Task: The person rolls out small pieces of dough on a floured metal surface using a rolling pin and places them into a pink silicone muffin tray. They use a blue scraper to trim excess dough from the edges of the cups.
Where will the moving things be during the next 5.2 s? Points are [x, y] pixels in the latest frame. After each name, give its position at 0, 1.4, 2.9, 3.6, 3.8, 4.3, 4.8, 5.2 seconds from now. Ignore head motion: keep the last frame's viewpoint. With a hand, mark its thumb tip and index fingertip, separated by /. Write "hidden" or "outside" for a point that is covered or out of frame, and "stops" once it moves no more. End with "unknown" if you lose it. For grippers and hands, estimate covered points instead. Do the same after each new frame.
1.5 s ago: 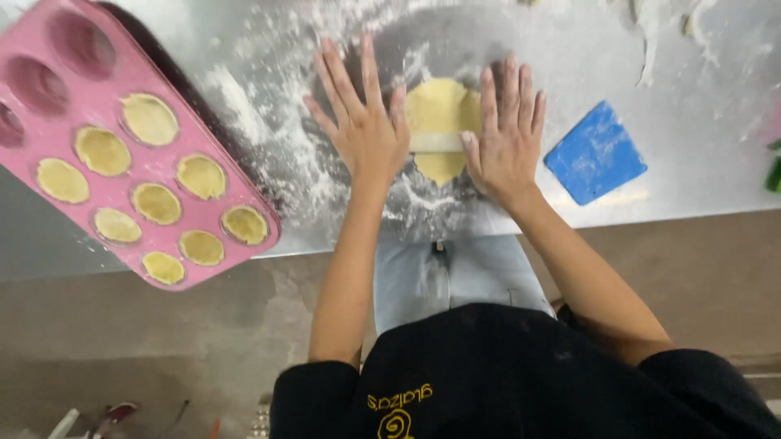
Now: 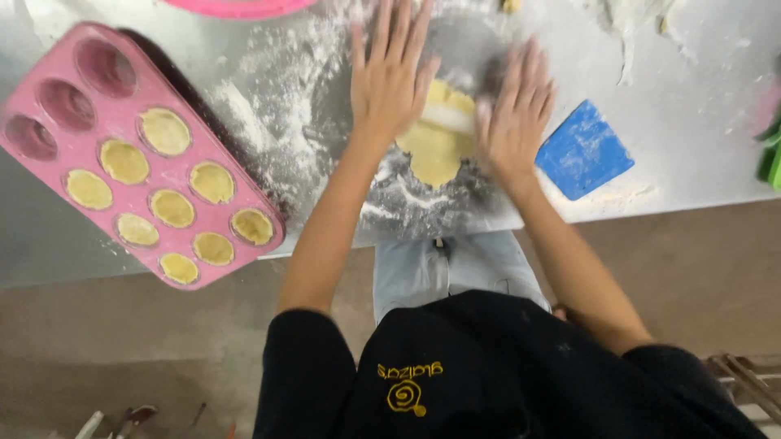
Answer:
white rolling pin: [447, 117] [470, 69] [480, 74] [446, 160] [442, 168] [596, 68] [576, 57] [576, 57]
rolled dough sheet: [437, 137] [437, 137] [437, 137] [437, 137] [437, 137] [439, 133] [439, 175] [260, 201]
left hand: [440, 57]/[422, 6] [461, 6]/outside outside [412, 143]/[391, 104] [399, 139]/[381, 109] [425, 92]/[419, 84] [416, 194]/[419, 185] [220, 195]/[215, 184]
right hand: [483, 97]/[520, 48] [506, 91]/[503, 61] [530, 110]/[517, 73] [455, 182]/[486, 134] [467, 183]/[476, 153] [623, 129]/[643, 101] [458, 172]/[442, 159] [255, 198]/[250, 194]

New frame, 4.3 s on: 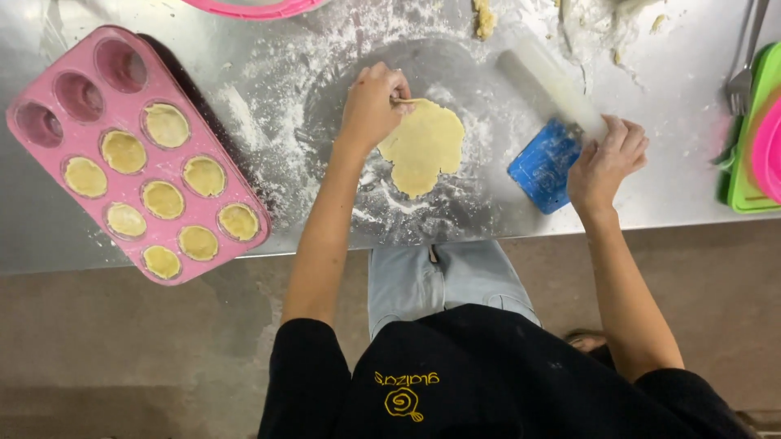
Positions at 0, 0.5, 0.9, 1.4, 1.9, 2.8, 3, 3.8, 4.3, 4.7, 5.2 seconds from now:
white rolling pin: [561, 91] [539, 76] [539, 76] hidden hidden hidden hidden hidden hidden hidden hidden
rolled dough sheet: [422, 145] [416, 176] [232, 192] outside outside outside outside [2, 134] [0, 139] [1, 140] [17, 144]
left hand: [410, 107]/[405, 99] [395, 189]/[397, 181] [211, 183]/[208, 174] outside [1, 128]/[1, 116] [7, 135]/[7, 135] outside [23, 138]/[16, 137] [9, 139]/outside [9, 142]/outside [32, 128]/[24, 112]
right hand: [589, 147]/[603, 120] [436, 175]/[421, 162] [243, 182]/[239, 179] [11, 117]/outside [32, 182]/[1, 148] [0, 173]/[17, 141] [6, 176]/[14, 148] [45, 185]/[25, 151] [47, 176]/[28, 134] [50, 169]/[15, 131] [22, 121]/outside

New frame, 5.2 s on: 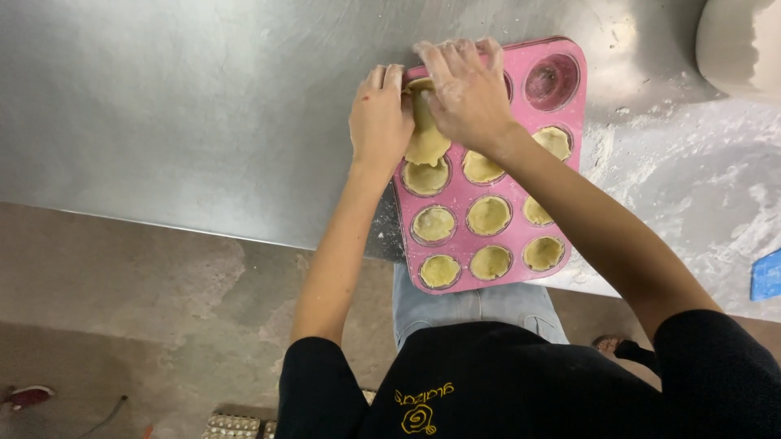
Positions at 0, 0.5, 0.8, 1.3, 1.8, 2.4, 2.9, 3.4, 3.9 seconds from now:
left hand: [403, 94]/[401, 73] [401, 98]/[398, 78] [405, 95]/[393, 88] [399, 107]/[393, 84] [392, 109]/[392, 92] [398, 122]/[395, 75] [399, 121]/[391, 79] [408, 97]/[394, 79] [401, 113]/[394, 80]
right hand: [433, 93]/[421, 49] [433, 85]/[416, 55] [423, 138]/[422, 101] [430, 150]/[421, 99] [436, 151]/[430, 111] [432, 159]/[422, 105] [428, 156]/[422, 110] [426, 133]/[415, 98] [437, 94]/[434, 54]

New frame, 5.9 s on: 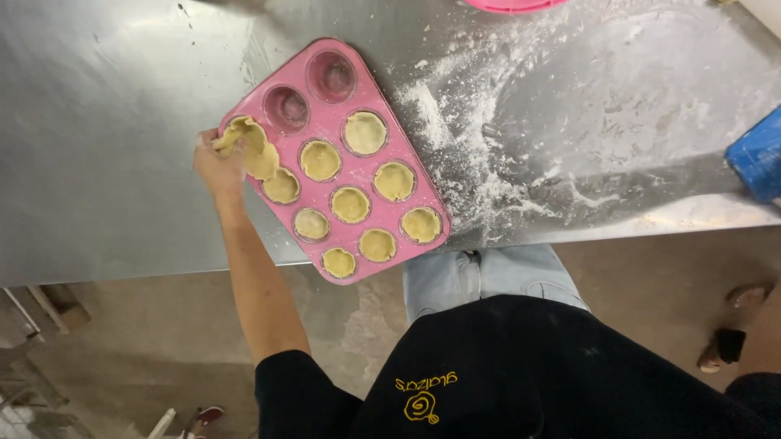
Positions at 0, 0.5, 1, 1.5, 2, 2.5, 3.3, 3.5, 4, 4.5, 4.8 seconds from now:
rolled dough sheet: [250, 145] [255, 142] [257, 151] [243, 145] [220, 148] [206, 155] [242, 163] [248, 165] [235, 157] [220, 149] [220, 149]
blue dough scraper: hidden hidden [547, 147] [202, 158] [203, 146] [186, 158] [177, 158] [187, 158] [202, 162] [161, 150] [186, 180]
dough trimmings: hidden hidden hidden hidden hidden hidden [260, 167] [264, 164] [268, 172] [141, 136] [172, 127]
left hand: [243, 140]/[223, 133] [236, 130]/[225, 128] [233, 143]/[227, 132] [226, 137]/[219, 121] [218, 144]/[203, 121] [203, 143]/[204, 125] [271, 176]/[248, 161] [270, 176]/[253, 159] [266, 177]/[258, 171] [149, 124]/[130, 104] [245, 109]/[247, 97]

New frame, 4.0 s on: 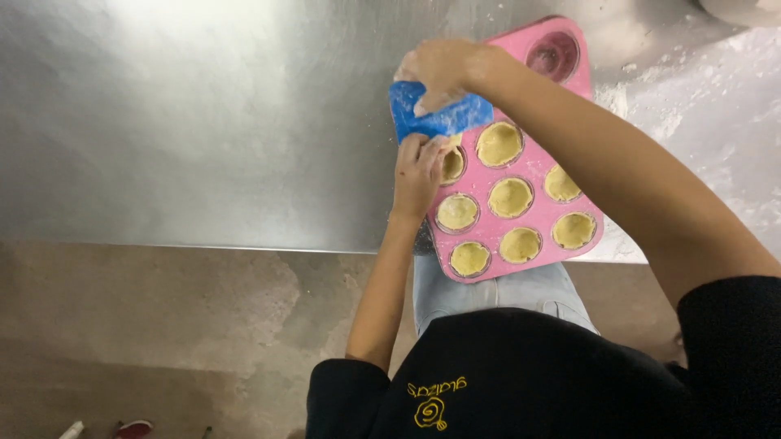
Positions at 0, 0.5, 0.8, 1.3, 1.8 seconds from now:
blue dough scraper: [437, 112] [491, 80] [431, 130] [448, 116] [577, 97]
dough trimmings: [450, 143] [370, 65] [394, 65] [427, 65] [360, 84]
left hand: [441, 148]/[443, 139] [389, 53]/[380, 23] [468, 66]/[459, 54] [460, 85]/[454, 67] [366, 41]/[368, 51]
right hand: [418, 111]/[403, 87] [501, 95]/[471, 61] [414, 142]/[405, 124] [424, 133]/[414, 118] [612, 124]/[584, 91]

